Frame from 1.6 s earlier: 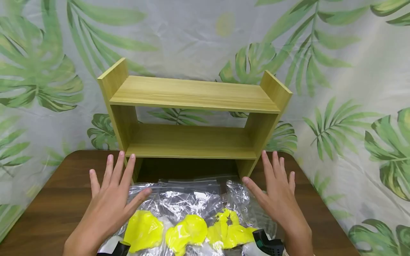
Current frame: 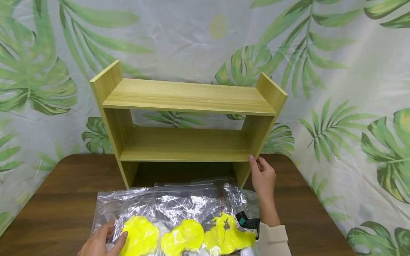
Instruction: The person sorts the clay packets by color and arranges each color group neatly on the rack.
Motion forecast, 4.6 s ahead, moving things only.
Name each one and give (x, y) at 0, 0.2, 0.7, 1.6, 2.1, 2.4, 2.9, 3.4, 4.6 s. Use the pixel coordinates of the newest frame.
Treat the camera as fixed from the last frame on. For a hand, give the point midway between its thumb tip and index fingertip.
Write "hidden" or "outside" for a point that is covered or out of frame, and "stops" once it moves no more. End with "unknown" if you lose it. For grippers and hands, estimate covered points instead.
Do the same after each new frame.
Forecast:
bagged yellow clay: (140, 235) (140, 235) (138, 236) (138, 235) (135, 233) (129, 231) (120, 227) (120, 222) (125, 186)
left hand: (125, 224) (125, 226) (127, 229) (125, 226) (125, 222) (117, 219) (109, 214) (108, 206) (105, 173)

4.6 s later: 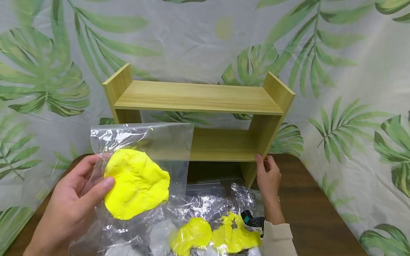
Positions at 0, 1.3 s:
bagged yellow clay: (136, 183) (158, 78)
left hand: (117, 171) (142, 64)

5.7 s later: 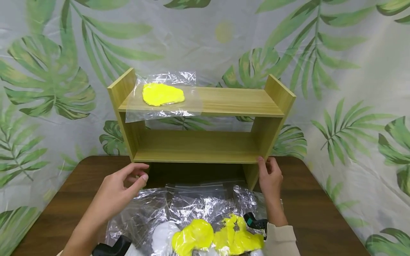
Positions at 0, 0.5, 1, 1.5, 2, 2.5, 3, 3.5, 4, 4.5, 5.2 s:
bagged yellow clay: (193, 235) (193, 235) (193, 235) (193, 235) (193, 235) (193, 235) (193, 235) (192, 234) (185, 229) (184, 227) (184, 224)
left hand: (153, 170) (161, 192) (165, 201) (172, 212) (172, 219) (171, 219) (173, 227) (173, 227) (169, 217) (169, 214) (177, 219)

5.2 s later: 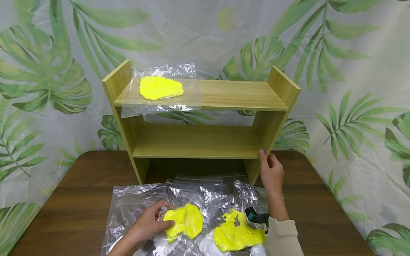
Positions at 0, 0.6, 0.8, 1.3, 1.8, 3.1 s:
bagged yellow clay: (184, 220) (183, 220) (184, 220) (184, 210) (183, 204) (202, 166)
left hand: (177, 215) (178, 211) (178, 210) (176, 204) (174, 198) (185, 160)

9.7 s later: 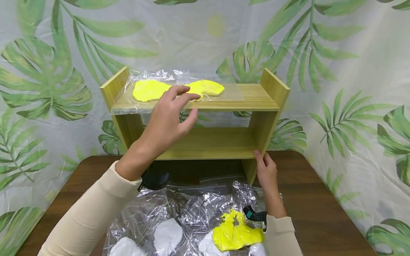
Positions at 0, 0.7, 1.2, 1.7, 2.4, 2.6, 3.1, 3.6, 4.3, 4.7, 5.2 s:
bagged ragged yellow clay: (235, 233) (235, 233) (235, 233) (235, 233) (235, 233) (235, 233) (235, 233) (234, 232) (233, 229) (226, 224) (221, 220)
left hand: (201, 104) (197, 159) (197, 179) (201, 194) (207, 209) (209, 215) (213, 232) (213, 231) (210, 224) (207, 216) (205, 210)

